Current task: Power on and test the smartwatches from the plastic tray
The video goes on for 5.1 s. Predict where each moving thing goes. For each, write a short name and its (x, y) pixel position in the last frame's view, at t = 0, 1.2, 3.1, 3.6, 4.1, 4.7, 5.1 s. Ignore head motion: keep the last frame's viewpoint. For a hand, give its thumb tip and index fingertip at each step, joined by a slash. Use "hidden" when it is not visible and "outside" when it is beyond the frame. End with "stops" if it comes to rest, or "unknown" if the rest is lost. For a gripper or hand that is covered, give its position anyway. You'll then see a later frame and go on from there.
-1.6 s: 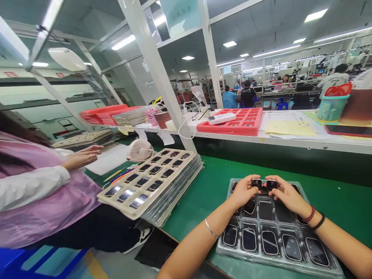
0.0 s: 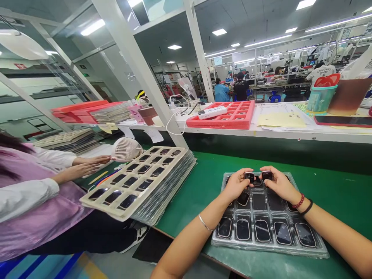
black square smartwatch: (249, 178) (249, 178) hidden (256, 235) (258, 251) (249, 177) (247, 179)

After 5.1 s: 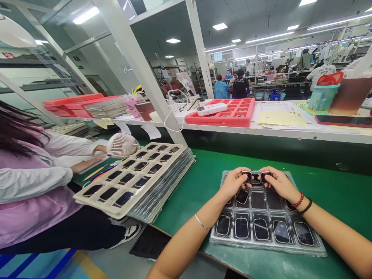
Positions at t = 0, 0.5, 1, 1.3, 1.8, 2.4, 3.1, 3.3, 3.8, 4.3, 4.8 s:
left hand: (249, 176)/(251, 172) (250, 184)/(250, 168) unknown
right hand: (264, 177)/(259, 173) (264, 180)/(259, 172) (266, 182)/(259, 171) (263, 180)/(259, 172) (264, 180)/(259, 173) (264, 183)/(258, 173) (264, 176)/(259, 164) (263, 178)/(259, 166) (261, 182)/(257, 173) stops

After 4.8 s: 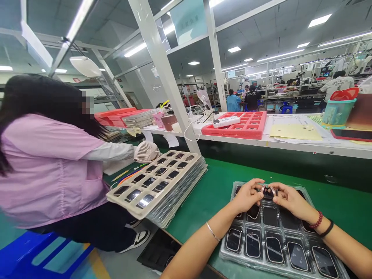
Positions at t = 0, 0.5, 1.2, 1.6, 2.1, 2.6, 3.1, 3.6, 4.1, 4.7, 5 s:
black square smartwatch: (262, 190) (261, 186) (258, 188) (260, 190) (270, 204) (271, 216) stops
black square smartwatch: (273, 191) (274, 188) (274, 192) (277, 196) (289, 208) (290, 219) stops
black square smartwatch: (233, 239) (233, 239) (233, 239) (233, 239) (233, 239) (233, 239) (234, 239) (239, 234) (258, 182) (262, 188) (262, 186)
black square smartwatch: (309, 226) (309, 226) (309, 226) (309, 226) (309, 226) (309, 226) (310, 222) (279, 198) (280, 191) stops
left hand: (266, 196)/(264, 183) (262, 191)/(263, 179) (260, 196)/(262, 180) (262, 194)/(266, 185) (269, 203)/(277, 200) (267, 226)/(276, 213) (234, 249)/(238, 236) (242, 241)/(247, 234) (261, 184)/(263, 179) (266, 188)/(268, 183) (266, 187)/(268, 180)
right hand: (272, 198)/(268, 188) (275, 192)/(269, 181) (276, 197)/(268, 186) (273, 196)/(270, 195) (289, 208)/(285, 209) (298, 212)/(291, 210) (315, 222)/(312, 222) (276, 198)/(277, 197) (278, 190)/(277, 190) stops

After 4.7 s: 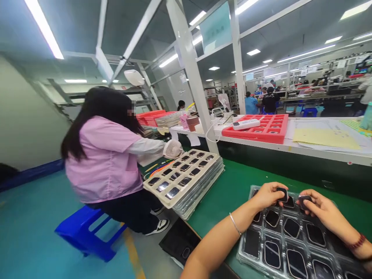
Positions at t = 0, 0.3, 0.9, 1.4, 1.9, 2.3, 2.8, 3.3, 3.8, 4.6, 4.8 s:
black square smartwatch: (305, 202) (304, 201) (303, 192) (303, 198) (304, 196) (308, 201) stops
left hand: (286, 195)/(289, 189) (287, 194)/(289, 187) (286, 190)/(287, 180) (291, 198)/(291, 185) (286, 201)/(291, 186) (288, 193)/(291, 193) (289, 198)/(291, 193) (289, 197)/(291, 192) (288, 198)/(290, 193) (286, 194)/(287, 188) (282, 194)/(287, 184)
right hand: (301, 199)/(299, 197) (302, 197)/(299, 196) (308, 194)/(301, 182) (306, 198)/(297, 189) (303, 202)/(297, 188) (305, 195)/(299, 195) (301, 199)/(297, 195) (301, 200)/(296, 195) (301, 201)/(295, 195) (304, 199)/(296, 193) (302, 204)/(296, 196)

